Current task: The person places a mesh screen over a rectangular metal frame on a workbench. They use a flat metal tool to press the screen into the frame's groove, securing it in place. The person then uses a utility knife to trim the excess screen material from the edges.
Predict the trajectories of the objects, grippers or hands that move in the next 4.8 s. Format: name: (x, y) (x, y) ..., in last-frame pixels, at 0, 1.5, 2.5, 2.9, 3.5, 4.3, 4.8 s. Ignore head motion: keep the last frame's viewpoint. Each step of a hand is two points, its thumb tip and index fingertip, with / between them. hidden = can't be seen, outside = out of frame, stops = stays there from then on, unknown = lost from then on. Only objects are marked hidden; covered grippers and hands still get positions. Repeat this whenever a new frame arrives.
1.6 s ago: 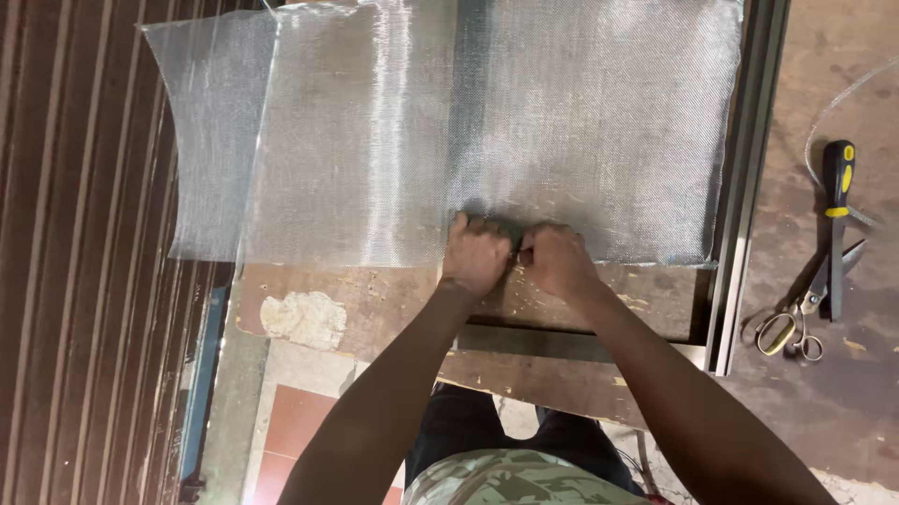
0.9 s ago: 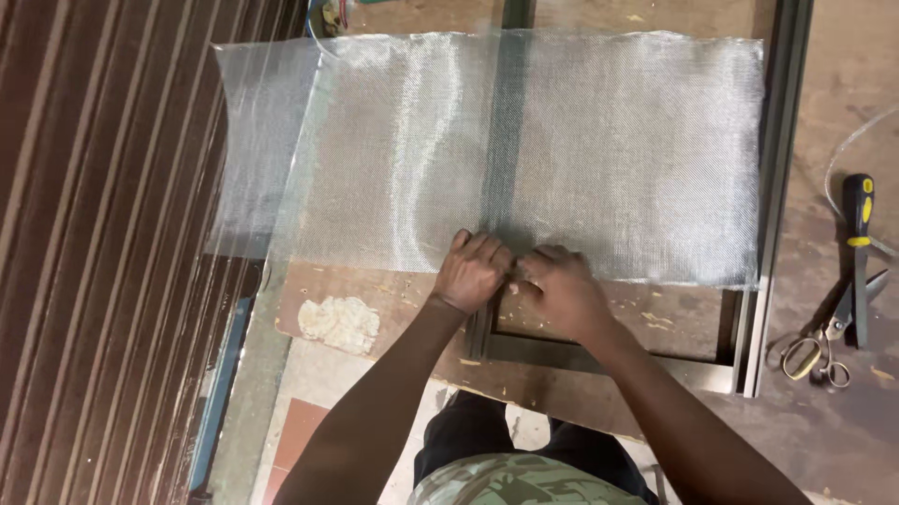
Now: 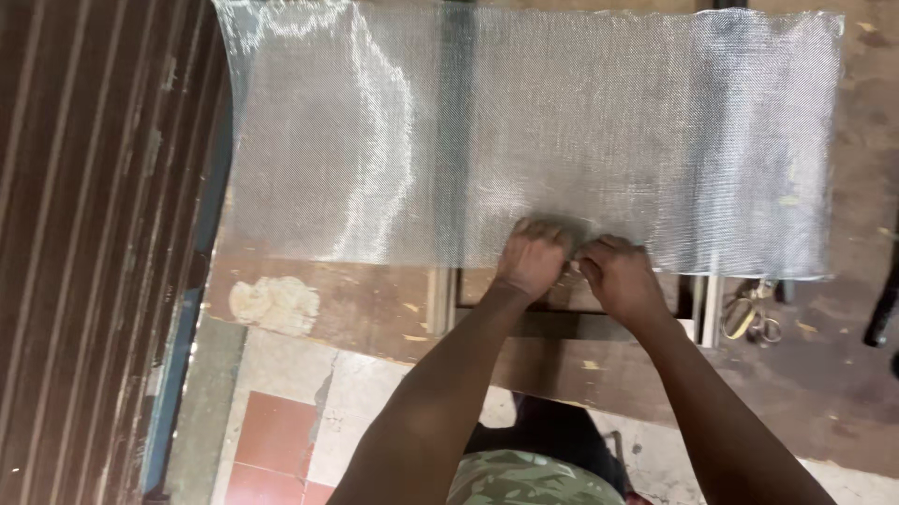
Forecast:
silver wire mesh screen: (523, 140) (558, 140) (583, 127) (578, 131) (590, 133) (585, 134) (596, 129)
left hand: (558, 248)/(558, 246) (516, 247)/(515, 243) (495, 240)/(497, 232) (485, 232)/(484, 231) (483, 256)/(486, 234) (489, 234)/(490, 231) (484, 236)/(485, 227)
right hand: (581, 263)/(582, 259) (544, 263)/(547, 258) (529, 261)/(529, 250) (524, 244)/(521, 241) (559, 253)/(556, 247) (516, 248)/(520, 248) (519, 245)/(523, 240)

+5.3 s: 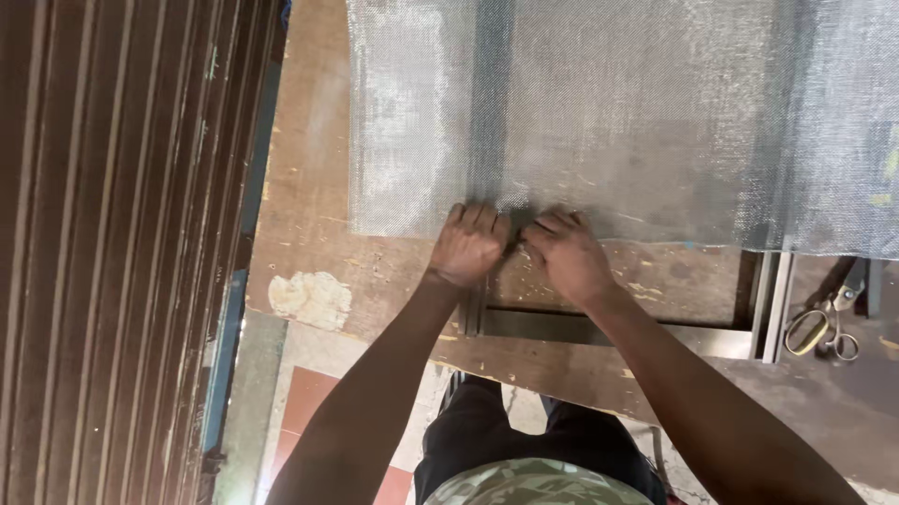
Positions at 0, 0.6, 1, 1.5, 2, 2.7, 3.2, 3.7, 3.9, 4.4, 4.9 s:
silver wire mesh screen: (646, 115) (656, 116) (667, 116) (669, 116) (672, 127) (670, 119) (675, 116) (669, 117) (666, 119) (661, 109) (637, 115)
left hand: (498, 231)/(496, 223) (529, 221)/(527, 218) (529, 218)/(521, 221) (520, 220)/(515, 213) (524, 219)/(517, 223) (494, 219)/(492, 208) (501, 206)/(494, 210) (464, 213)/(461, 205) (460, 208)/(453, 207) (428, 228)/(434, 201) (419, 207)/(416, 200)
right hand: (528, 247)/(529, 237) (559, 236)/(559, 230) (559, 232)/(563, 235) (555, 242)/(557, 222) (549, 238)/(553, 232) (514, 236)/(518, 226) (518, 227)/(524, 214) (476, 233)/(485, 222) (475, 223)/(476, 220) (473, 230)/(479, 225) (446, 218)/(447, 216)

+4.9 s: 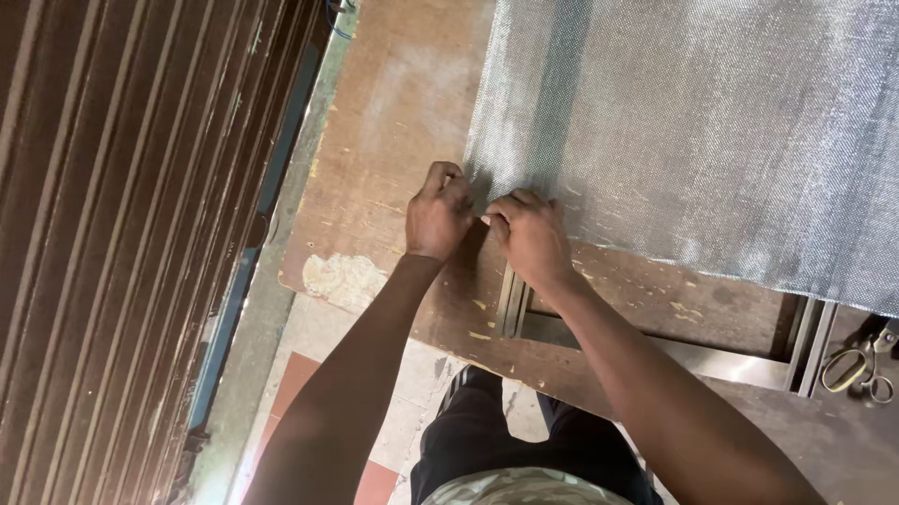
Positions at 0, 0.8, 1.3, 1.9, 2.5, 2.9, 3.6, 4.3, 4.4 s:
silver wire mesh screen: (702, 137) (701, 142) (698, 138) (738, 143) (734, 142) (789, 170) (819, 118) (792, 97) (775, 101)
left hand: (464, 203)/(463, 196) (467, 202)/(458, 199) (465, 193)/(464, 198) (455, 176)/(455, 176) (458, 173)/(456, 163) outside (591, 248)/(601, 261) (570, 267)/(571, 264) (547, 260)/(546, 255)
right hand: (491, 218)/(492, 215) (493, 215)/(497, 216) (490, 209)/(497, 212) (500, 213)/(508, 193) outside (858, 386)/(862, 377) (727, 332)/(736, 302) (663, 326)/(663, 315) (660, 326)/(663, 311)

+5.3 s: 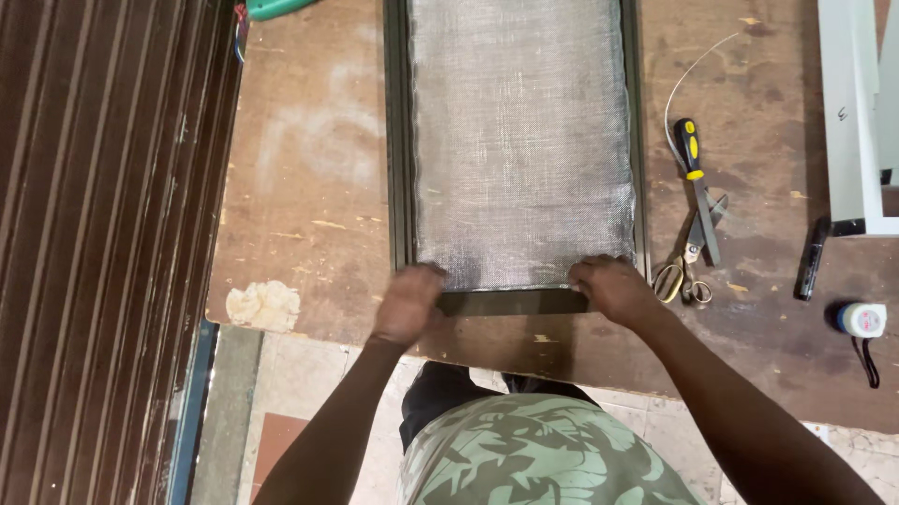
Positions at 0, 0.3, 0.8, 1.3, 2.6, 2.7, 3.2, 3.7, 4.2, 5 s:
silver wire mesh screen: (520, 112) (521, 128) (522, 146) (519, 142) (510, 96) (513, 99) (510, 128) (516, 122) (519, 130) (519, 133)
left hand: (433, 294)/(443, 265) (466, 320)/(459, 282) (467, 322)/(453, 289) (481, 334)/(477, 294) (521, 315)/(512, 280) (518, 317)/(509, 281) (517, 313)/(502, 278) (591, 297)/(576, 264) (587, 295)/(567, 269) (583, 295)/(562, 272)
right hand: (578, 288)/(577, 283) (574, 287)/(576, 285) (573, 325)/(570, 291) (573, 327)/(569, 296) (613, 288)/(606, 274) (626, 282)/(620, 276) (629, 268)/(620, 261) (613, 255)/(605, 259) (619, 264)/(612, 274) (626, 270)/(608, 282)

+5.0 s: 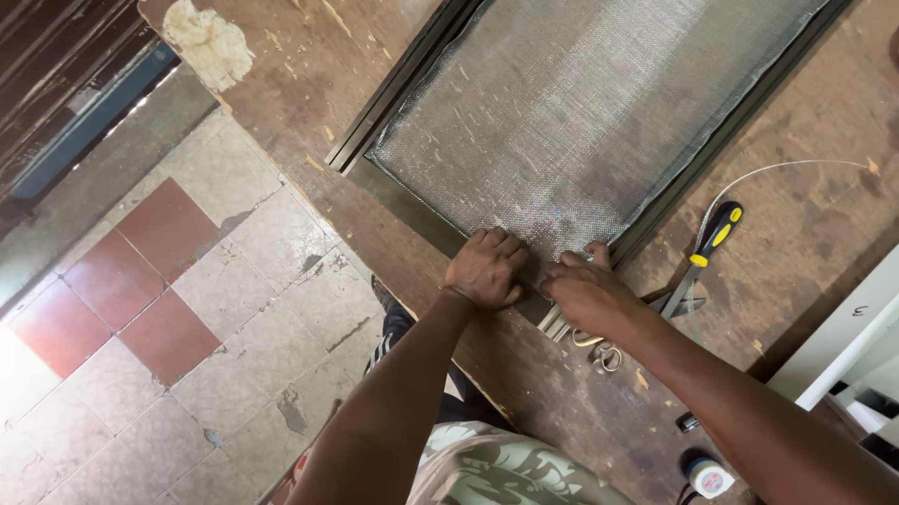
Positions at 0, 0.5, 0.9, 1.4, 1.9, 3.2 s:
silver wire mesh screen: (593, 98) (573, 106) (584, 102) (560, 109) (568, 113) (593, 109)
flat metal file with black and yellow handle: (692, 271) (692, 271) (699, 190) (535, 201) (542, 202) (545, 170)
left hand: (519, 291)/(519, 259) (518, 286)/(514, 260) (508, 282)/(507, 251) (511, 290)/(509, 254) (509, 287)/(507, 252) (424, 227)/(423, 203)
right hand: (573, 299)/(549, 297) (700, 249)/(737, 246) (719, 185)/(720, 175) (533, 189)/(533, 184) (543, 189)/(542, 181) (563, 164)/(571, 161)

